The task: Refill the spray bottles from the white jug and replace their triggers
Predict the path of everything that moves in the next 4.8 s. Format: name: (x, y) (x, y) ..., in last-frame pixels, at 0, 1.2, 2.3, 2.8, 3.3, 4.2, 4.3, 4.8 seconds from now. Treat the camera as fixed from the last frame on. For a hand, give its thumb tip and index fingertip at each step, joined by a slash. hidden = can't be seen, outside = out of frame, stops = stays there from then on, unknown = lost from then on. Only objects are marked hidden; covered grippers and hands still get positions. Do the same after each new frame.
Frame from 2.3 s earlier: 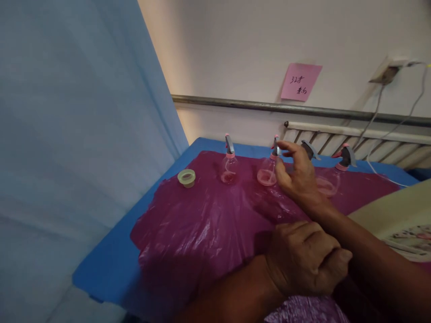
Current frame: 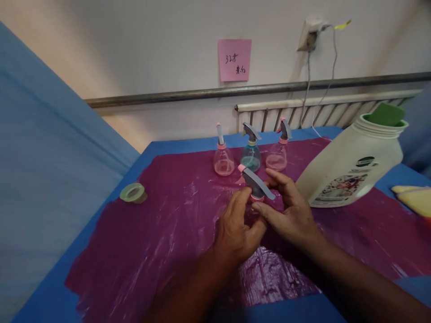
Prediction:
gray and pink spray trigger with tube: (256, 184) (252, 187) (256, 188) (191, 233) (101, 296) (134, 259) stops
white jug with green spout: (352, 163) (352, 163) (352, 163) (352, 163) (352, 163) (352, 163) (352, 163) (338, 169)
left hand: (260, 214)/(252, 188) (253, 215)/(248, 190) (257, 213)/(252, 191) (268, 220)/(256, 197) (271, 226)/(257, 196) (258, 215)/(251, 188) (258, 214)/(251, 187) (258, 216)/(246, 186)
right hand: (255, 203)/(264, 171) (250, 205)/(258, 175) (255, 201)/(256, 182) unknown

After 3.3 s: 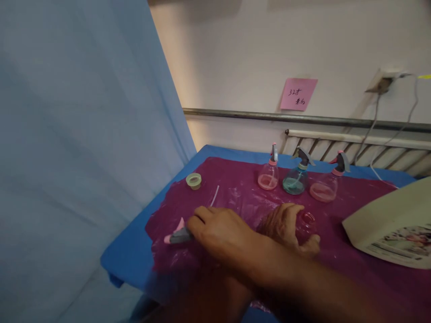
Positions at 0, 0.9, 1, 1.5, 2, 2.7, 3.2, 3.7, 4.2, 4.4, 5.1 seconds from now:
clear pink spray bottle: (304, 229) (298, 220) (297, 218) (296, 219) (294, 217) (300, 223) (301, 220) (304, 221) stops
gray and pink spray trigger with tube: (181, 235) (197, 222) stops
white jug with green spout: (397, 226) (397, 226) (397, 226) (410, 212) (414, 217) (423, 227) (423, 224) outside outside outside outside
left hand: (314, 243)/(305, 209) (300, 228)/(298, 200) (301, 228)/(298, 200) (299, 230)/(291, 199) (294, 229)/(290, 196) (300, 233)/(296, 198) (302, 230)/(298, 198) (301, 231)/(302, 199) stops
right hand: (198, 234)/(191, 235) (345, 242)/(341, 222) (364, 241)/(365, 223) outside unknown

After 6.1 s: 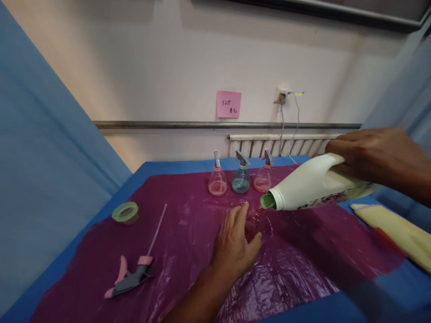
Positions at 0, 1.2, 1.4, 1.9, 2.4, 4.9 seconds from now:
gray and pink spray trigger with tube: (130, 280) (130, 280) (130, 280) (130, 280) (130, 280) (115, 294)
right hand: (336, 160)/(338, 160) (335, 161)/(338, 160) (335, 162)/(338, 160) (336, 161)/(339, 161) (336, 162)/(340, 161) (120, 294)/(132, 281)

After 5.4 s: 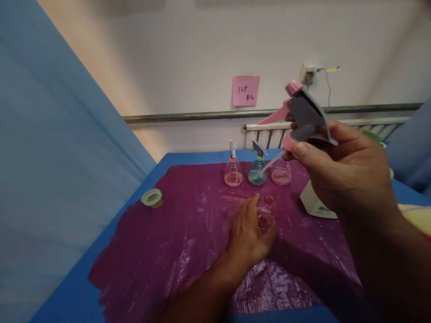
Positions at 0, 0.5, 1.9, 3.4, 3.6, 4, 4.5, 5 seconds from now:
gray and pink spray trigger with tube: (304, 113) (301, 160) (269, 187) (273, 186) (272, 186) (272, 187) (272, 185) (274, 183)
left hand: (270, 224)/(259, 196) (268, 226)/(260, 196) (269, 226)/(261, 194) (270, 224)/(265, 192) stops
right hand: (284, 146)/(289, 136) (291, 175)/(295, 169) (273, 203)/(267, 190) (269, 205)/(275, 174) (273, 203)/(275, 174) (268, 204)/(274, 176) (266, 202)/(274, 178) (270, 202)/(274, 176)

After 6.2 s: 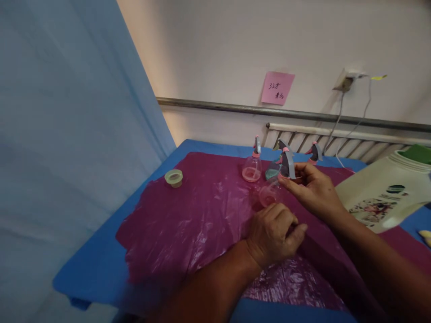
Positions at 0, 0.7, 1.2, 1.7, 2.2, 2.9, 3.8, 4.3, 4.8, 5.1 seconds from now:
clear pink spray bottle: (271, 193) (279, 212) (276, 210) stops
gray and pink spray trigger with tube: (287, 163) (289, 182) (285, 177) (290, 177) stops
left hand: (306, 227)/(298, 230) (279, 201)/(280, 189) (271, 196)/(274, 187) (261, 198)/(261, 177) (264, 208)/(270, 174) (272, 211)/(277, 177) (245, 178)/(237, 161) (215, 177)/(209, 169) (209, 167)/(204, 162) (208, 166)/(203, 160)
right hand: (278, 178)/(285, 171) (283, 203)/(287, 192) (291, 199)/(288, 191) (294, 202)/(306, 178) (294, 208)/(314, 181) (295, 208)/(317, 180) (303, 199)/(297, 185) (301, 200)/(296, 187) (302, 198)/(298, 185) (304, 198)/(301, 185)

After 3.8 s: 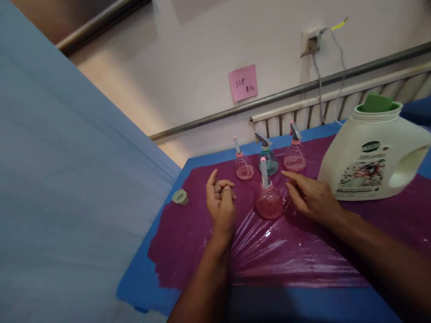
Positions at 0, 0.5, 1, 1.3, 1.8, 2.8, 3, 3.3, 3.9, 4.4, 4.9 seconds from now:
left hand: (226, 184)/(216, 171) (215, 185)/(209, 179) (211, 177)/(206, 173) (211, 176)/(205, 172) (215, 186)/(208, 177) (184, 211)/(180, 200) (219, 193)/(213, 179) (266, 189)/(258, 164) (269, 201)/(263, 178) (267, 196)/(261, 179) (254, 191)/(258, 184)
right hand: (288, 186)/(280, 174) (287, 188)/(280, 176) (286, 186)/(279, 174) (286, 186)/(279, 174) (287, 183)/(280, 171) (286, 181)/(279, 169) (286, 183)/(279, 170) (284, 187)/(277, 171) (282, 193)/(273, 177) stops

